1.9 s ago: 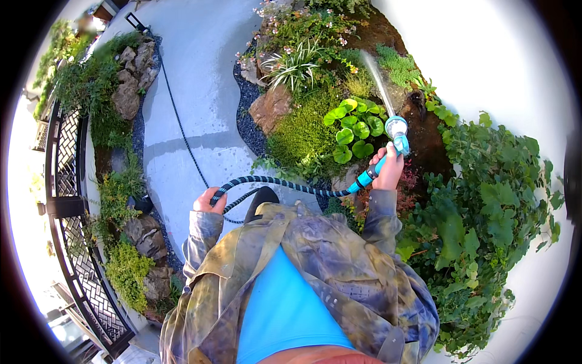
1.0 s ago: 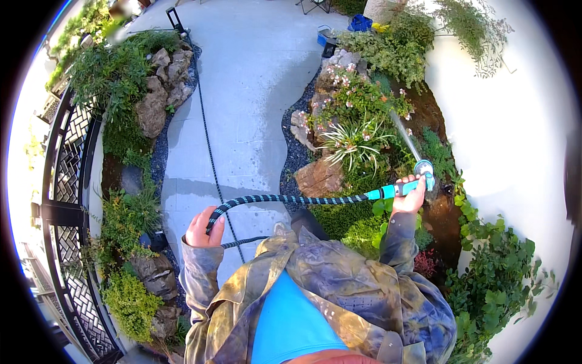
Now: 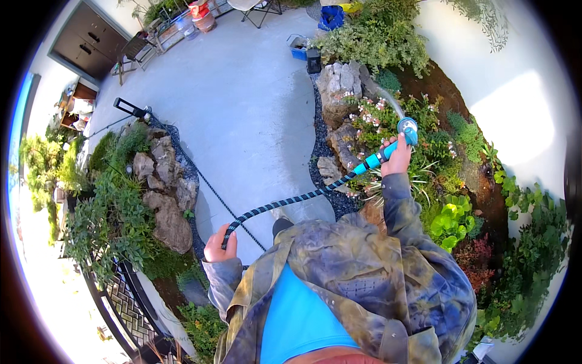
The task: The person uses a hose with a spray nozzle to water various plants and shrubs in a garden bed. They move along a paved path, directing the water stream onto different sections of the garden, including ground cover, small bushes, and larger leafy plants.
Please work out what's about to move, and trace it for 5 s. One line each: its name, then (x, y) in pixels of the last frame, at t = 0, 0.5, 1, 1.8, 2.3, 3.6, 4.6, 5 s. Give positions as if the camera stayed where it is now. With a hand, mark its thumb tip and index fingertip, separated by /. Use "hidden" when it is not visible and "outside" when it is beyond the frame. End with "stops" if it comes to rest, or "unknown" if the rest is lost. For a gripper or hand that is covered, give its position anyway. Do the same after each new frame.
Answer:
teal spray nozzle: (398, 143) (353, 80) (332, 59) (330, 38) (325, 22) (313, 29) (333, 33) (317, 29)
black and teal striped garden hose: (284, 202) (237, 82) (249, 38) (287, 27) (283, 45) (287, 33) (285, 40) (281, 40)
blue tote bag: (331, 18) (331, 18) (331, 18) (331, 18) (331, 18) (336, 22) outside outside
left hand: (233, 234)/(227, 225) (193, 85)/(192, 79) (221, 31)/(222, 28) (270, 14)/(274, 15) (280, 33)/(281, 37) (329, 9)/(329, 9) outside outside
right hand: (402, 134)/(399, 135) (357, 73)/(355, 76) (338, 55)/(335, 57) (337, 37)/(334, 37) (329, 20)/(327, 21) (318, 28)/(315, 29) (339, 31)/(334, 33) (324, 27)/(320, 28)

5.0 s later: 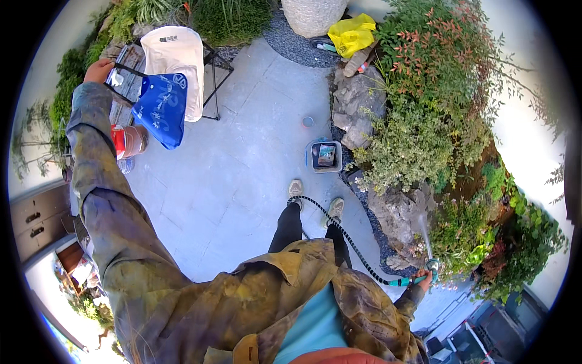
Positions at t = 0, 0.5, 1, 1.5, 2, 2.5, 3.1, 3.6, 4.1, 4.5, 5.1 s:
teal spray nozzle: (425, 275) (429, 273) (434, 289) (427, 294) (408, 288) (368, 287) (363, 228) (330, 194) (194, 161) (136, 114) (129, 104)
black and teal striped garden hose: (341, 231) (345, 233) (356, 277) (330, 266) (320, 269) (246, 269) (196, 195) (184, 160) (146, 140) (123, 142) (116, 130)
blue tote bag: (162, 107) (173, 85) stops
left hand: (112, 65)/(112, 64) (260, 134)/(260, 121) (350, 268)/(361, 259) (281, 269)/(277, 268) (253, 281)/(253, 282) (204, 279)/(206, 282) (146, 227)/(148, 236) (132, 173)/(132, 186) (113, 140)/(111, 150) (105, 135)/(104, 142) (100, 131)/(101, 137)
right hand: (433, 269)/(428, 271) (436, 271)/(431, 272) (437, 290)/(431, 289) (423, 295)/(419, 294) (406, 287)/(403, 286) (363, 288)/(360, 285) (352, 228)/(346, 224) (314, 193)/(310, 189) (172, 152)/(186, 158) (127, 126)/(142, 127) (123, 114)/(132, 118)

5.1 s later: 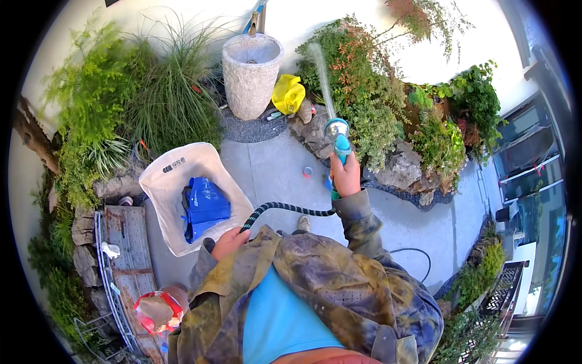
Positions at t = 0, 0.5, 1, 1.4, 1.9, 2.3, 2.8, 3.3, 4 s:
teal spray nozzle: (340, 143) (338, 153) (354, 164) (362, 169) (372, 190) (351, 193) (343, 185) (343, 182) (354, 180)
black and teal striped garden hose: (284, 207) (284, 220) (286, 220) (289, 222) (290, 229) (286, 234) stops
left hand: (248, 232)/(249, 241) (249, 235)/(250, 243) (250, 238)/(251, 245) (252, 239)/(254, 246) (250, 239)/(250, 247) (254, 237)/(253, 245) (252, 240)/(250, 248) stops
right hand: (335, 154)/(337, 157) (332, 164)/(335, 167) (345, 173)/(346, 176) (354, 177)/(353, 179) (366, 196)/(364, 200) (344, 202)/(345, 204) (336, 194)/(336, 196) (335, 193)/(336, 194) (348, 189)/(347, 191)

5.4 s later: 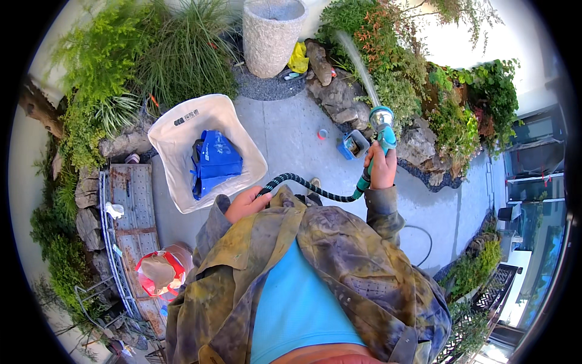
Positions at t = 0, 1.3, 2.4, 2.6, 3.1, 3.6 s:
teal spray nozzle: (384, 133) (432, 131) (499, 168) (495, 161) (508, 174) (511, 180)
black and teal striped garden hose: (307, 185) (348, 173) (384, 163) (382, 169) (389, 161) (394, 168)
left hand: (270, 195)/(268, 203) (308, 189)/(310, 192) (342, 186)/(339, 191) (342, 186)/(339, 191) (345, 186)/(343, 191) (351, 187)/(353, 192)
right hand: (378, 143)/(376, 143) (426, 139)/(424, 140) (492, 172)/(488, 170) (490, 169)/(487, 167) (503, 176)/(499, 174) (505, 183)/(502, 179)

